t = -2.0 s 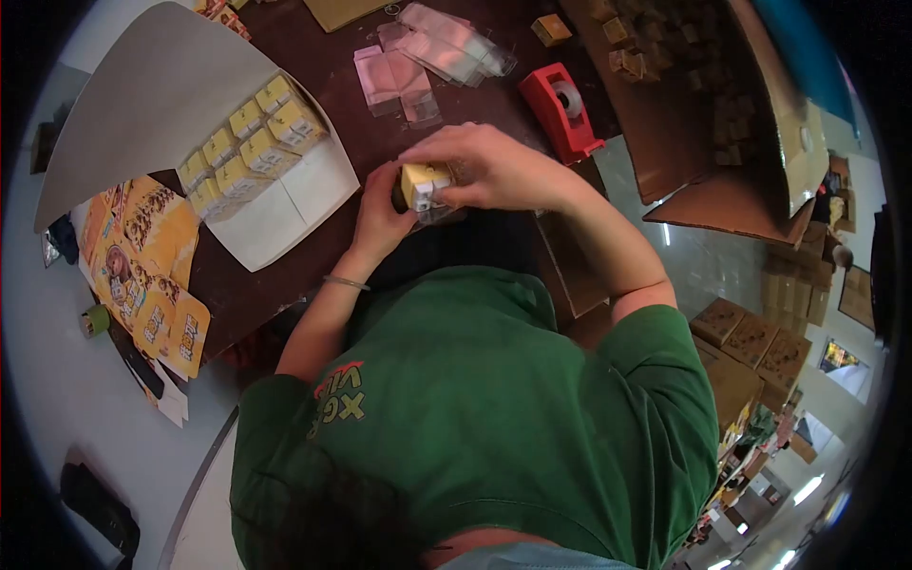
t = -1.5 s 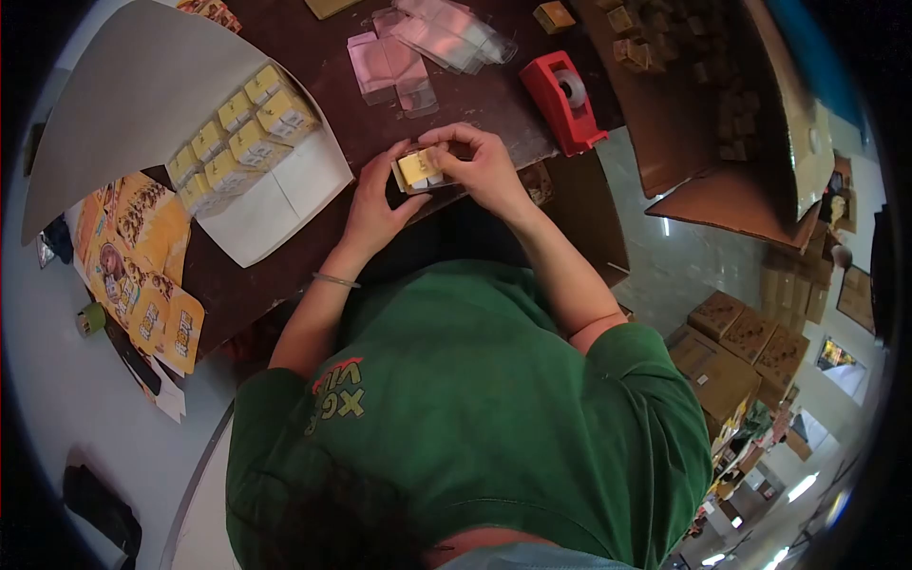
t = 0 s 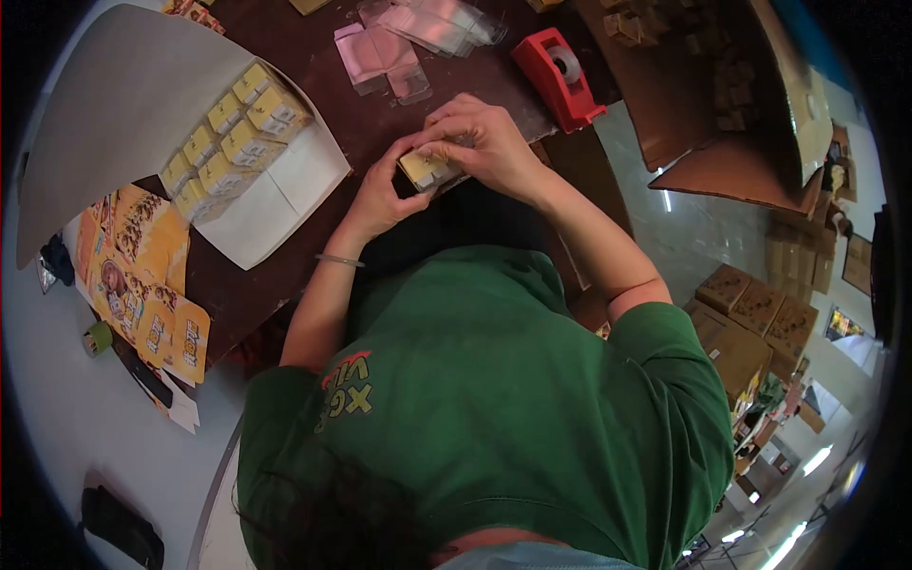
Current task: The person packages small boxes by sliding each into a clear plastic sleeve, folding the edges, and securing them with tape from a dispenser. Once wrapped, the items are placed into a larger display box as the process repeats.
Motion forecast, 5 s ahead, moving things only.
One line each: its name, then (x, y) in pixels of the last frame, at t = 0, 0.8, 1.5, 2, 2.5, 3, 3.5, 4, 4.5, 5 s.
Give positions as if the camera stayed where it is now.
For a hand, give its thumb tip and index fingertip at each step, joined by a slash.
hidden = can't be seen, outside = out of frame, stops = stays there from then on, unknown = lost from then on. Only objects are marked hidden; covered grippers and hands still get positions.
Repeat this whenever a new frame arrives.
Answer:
clear plastic sleeve with an orange box inside: (428, 168) (459, 127) (542, 121) (522, 111) (511, 110) (511, 115) (536, 118) (537, 112) (489, 140) (218, 226)
small yellow and white box: (425, 167) (465, 127) (551, 119) (531, 109) (518, 110) (520, 115) (541, 119) (542, 116) (500, 151) (213, 230)
left hand: (434, 193)/(424, 138) (468, 131)/(466, 93) (570, 136)/(571, 110) (550, 112)/(552, 89) (538, 111)/(534, 91) (535, 106)/(536, 78) (561, 120)/(567, 104) (563, 110)/(565, 95) (468, 107)/(492, 109) (194, 256)/(195, 229)
right hand: (425, 158)/(423, 145) (486, 157)/(475, 111) (596, 118)/(596, 112) (577, 138)/(574, 135) (538, 128)/(546, 120) (529, 144)/(547, 94) (608, 121)/(605, 120) (588, 144)/(583, 126) (503, 181)/(507, 147) (249, 227)/(212, 212)

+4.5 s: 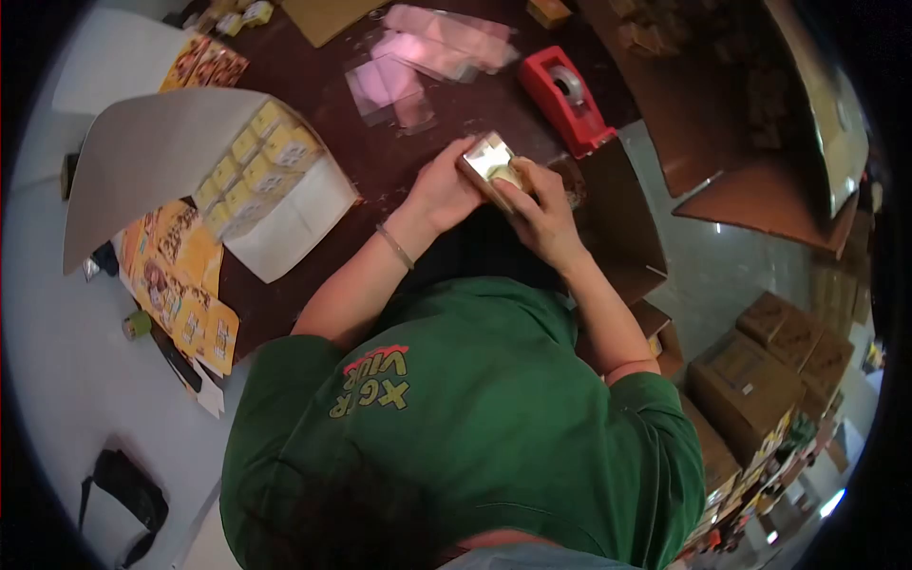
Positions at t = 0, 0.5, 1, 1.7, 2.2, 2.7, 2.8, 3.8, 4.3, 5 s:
clear plastic sleeve with an orange box inside: (493, 168) (244, 243) stops
small yellow and white box: (502, 180) (238, 246) stops
clear plastic sleeve: hidden hidden (424, 55) (398, 202) (410, 251) (424, 263) (425, 262) (394, 156) (453, 189) (446, 258)
small orange printed box: hidden hidden hidden hidden hidden hidden hidden (655, 22) (636, 33) (425, 160)
left hand: (467, 136)/(493, 137) (222, 268)/(225, 243) (304, 224)/(260, 193) (402, 223)/(443, 164) (393, 218)/(436, 207) (412, 274)/(439, 238) (424, 282)/(433, 229) (393, 144)/(409, 113) (405, 151)/(432, 159) (400, 152)/(466, 187)
right hand: (504, 211)/(499, 179) (268, 247)/(235, 233) (436, 40)/(454, 29) (412, 158)/(405, 137) (423, 246)/(416, 233) (427, 249)/(417, 229) (430, 253)/(420, 235) (406, 195)/(381, 144) (627, 41)/(648, 25) (479, 188)/(427, 120)

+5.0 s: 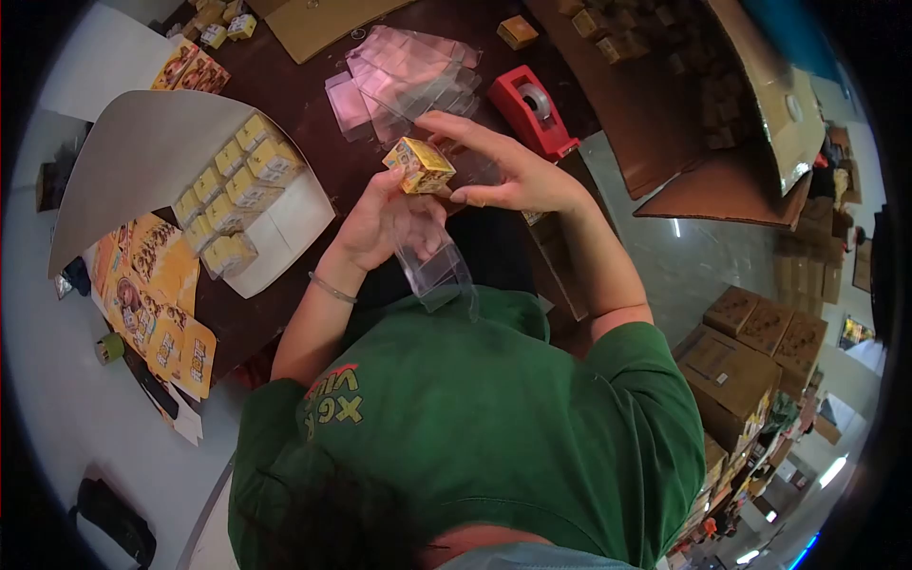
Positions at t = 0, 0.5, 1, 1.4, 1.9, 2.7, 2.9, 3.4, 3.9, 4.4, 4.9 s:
clear plastic sleeve: (432, 261) (406, 262) (435, 218) (388, 173) (395, 177) (375, 173) (373, 195) (395, 206) (397, 161) stops
small orange printed box: (419, 165) (410, 178) (384, 150) (492, 160) (448, 152) (392, 167) (385, 193) (345, 207) (390, 156) stops
left hand: (389, 161)/(448, 194) (370, 171)/(436, 203) (373, 171)/(409, 153) (317, 161)/(361, 161) (340, 180)/(371, 165) (336, 178)/(338, 156) (334, 183)/(337, 163) (330, 199)/(357, 178) (409, 182)/(382, 151) stops
right hand: (463, 193)/(419, 130) (471, 195)/(404, 140) (396, 165)/(384, 128) (498, 199)/(481, 140) (451, 185)/(460, 123) (413, 200)/(413, 136) (407, 228)/(405, 169) (426, 266)/(371, 219) outside outside outside

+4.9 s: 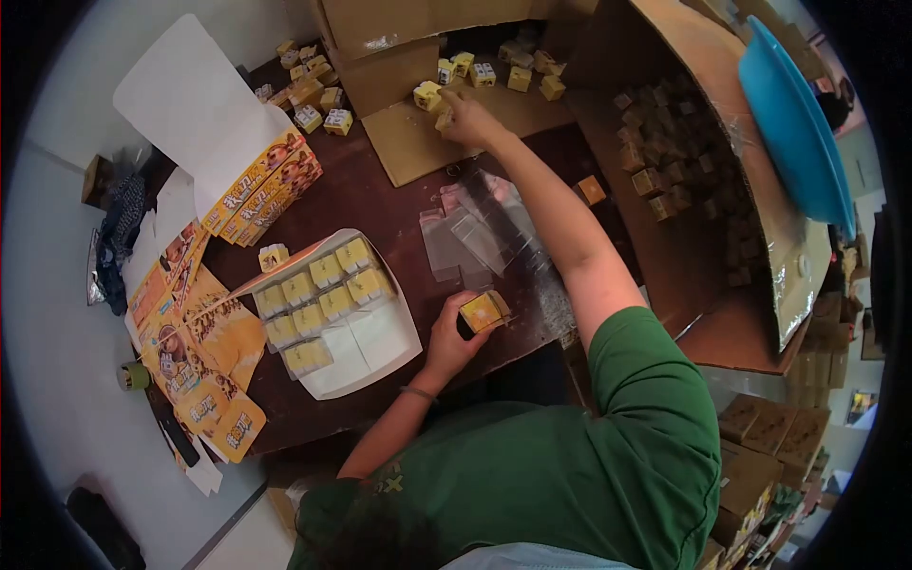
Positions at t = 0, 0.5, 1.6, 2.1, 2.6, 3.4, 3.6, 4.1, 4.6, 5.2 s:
clear plastic sleeve: (483, 312) (487, 330) (487, 340) (489, 344) (496, 356) (506, 343) (530, 340) (595, 320) (594, 317) (580, 312)
small yellow and white box: (446, 118) (526, 297) (509, 366) (509, 369) (509, 372) (523, 358) (556, 356) (621, 328) (621, 326) (602, 322)
left hand: (490, 328)/(471, 295) (492, 346)/(481, 313) (472, 340)/(483, 313) (484, 330)/(492, 318) (494, 380)/(496, 330) (510, 358)/(492, 319) (528, 341)/(528, 303) (597, 336)/(605, 311) (596, 331)/(604, 301) (580, 309)/(588, 292)
right hand: (443, 128)/(443, 95) (497, 289)/(523, 269) (493, 324)/(488, 312) (495, 348)/(491, 331) (493, 343)/(493, 335) (495, 362)/(517, 326) (532, 357)/(524, 324) (619, 303)/(615, 303) (612, 316)/(607, 314) (584, 323)/(593, 316)

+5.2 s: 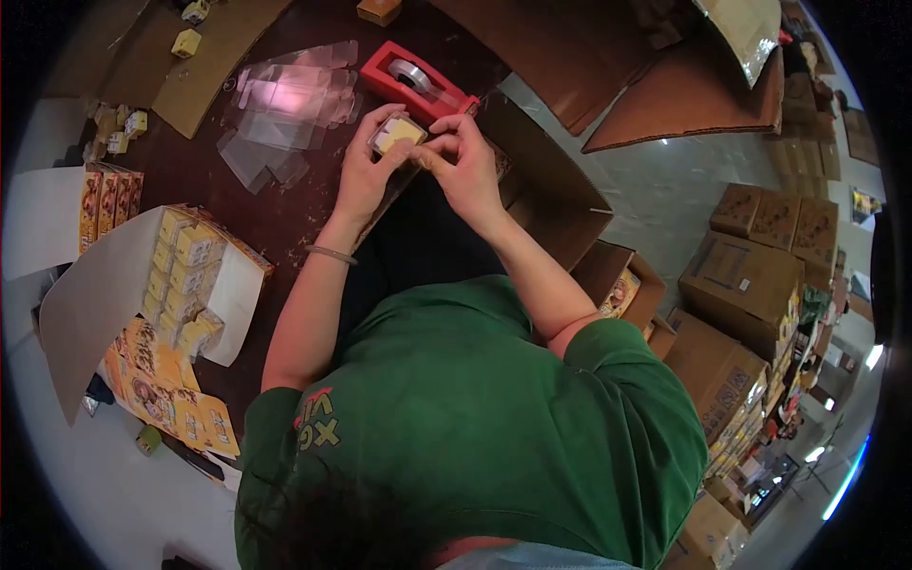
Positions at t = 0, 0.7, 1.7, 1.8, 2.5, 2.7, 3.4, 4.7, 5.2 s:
clear plastic sleeve: (398, 138) (396, 145) (397, 132) (384, 158) (206, 314) stops
small orange printed box: hidden (394, 145) (391, 127) (372, 151) hidden hidden hidden hidden hidden
small yellow and white box: (398, 137) hidden hidden (395, 168) (197, 318) stops
clear plastic sleeve: hidden hidden hidden hidden hidden (286, 113) (291, 253) (333, 292) (298, 239)
left hand: (394, 134)/(401, 109) (409, 140)/(413, 110) (400, 123)/(401, 98) (347, 134)/(357, 118) (233, 329)/(214, 321) (246, 322)/(226, 313) (279, 268)/(296, 200) (332, 306)/(321, 241) (259, 249)/(285, 179)
right hand: (413, 149)/(429, 134) (455, 105)/(464, 88) (416, 172)/(436, 141) (409, 208)/(385, 183) (221, 195)/(216, 174) (288, 113)/(298, 81) (289, 222)/(290, 214) (341, 284)/(321, 275) (292, 221)/(270, 184)

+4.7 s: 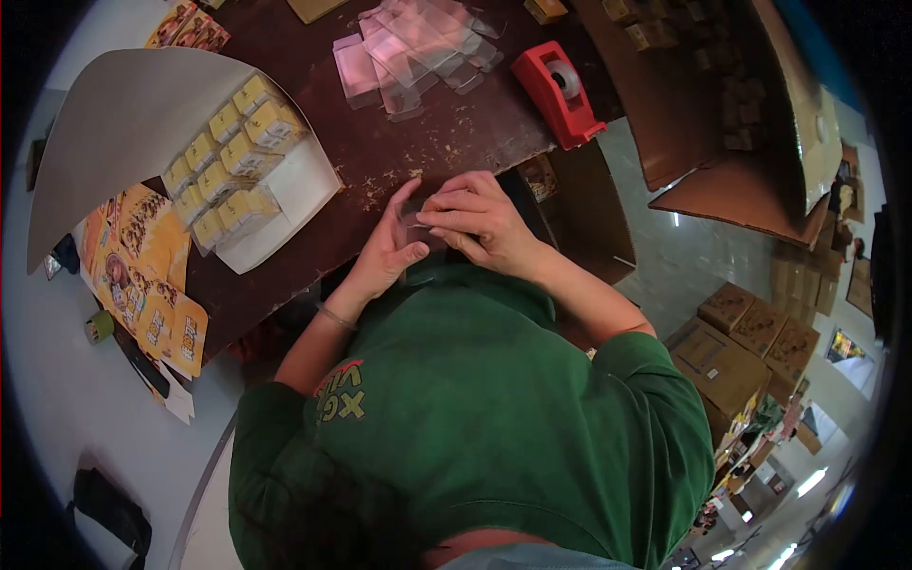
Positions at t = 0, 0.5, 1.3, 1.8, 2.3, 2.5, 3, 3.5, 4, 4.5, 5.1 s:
clear plastic sleeve: (425, 235) (437, 167) (441, 141) (438, 149) (436, 105) (436, 141) (493, 219) (451, 234) (434, 217) (403, 136) (426, 155)
small orange printed box: hidden hidden hidden hidden hidden (618, 4) (501, 104) (455, 152) (452, 163) (453, 100) (381, 160)
left hand: (428, 248)/(418, 182) (410, 154)/(426, 105) (456, 189)/(423, 70) (457, 205)/(430, 85) (392, 105)/(407, 93) (385, 104)/(414, 110) (451, 133)/(498, 126) (395, 147)/(474, 151) (400, 145)/(443, 166) (349, 124)/(370, 96) (317, 143)/(360, 89)
right hand: (440, 231)/(426, 213) (443, 147)/(433, 100) (483, 126)/(469, 106) (486, 207)/(469, 100) outside (608, 3)/outside (536, 113)/(509, 49) (481, 172)/(457, 95) (482, 177)/(448, 120) (461, 140)/(485, 65) (425, 198)/(405, 174)

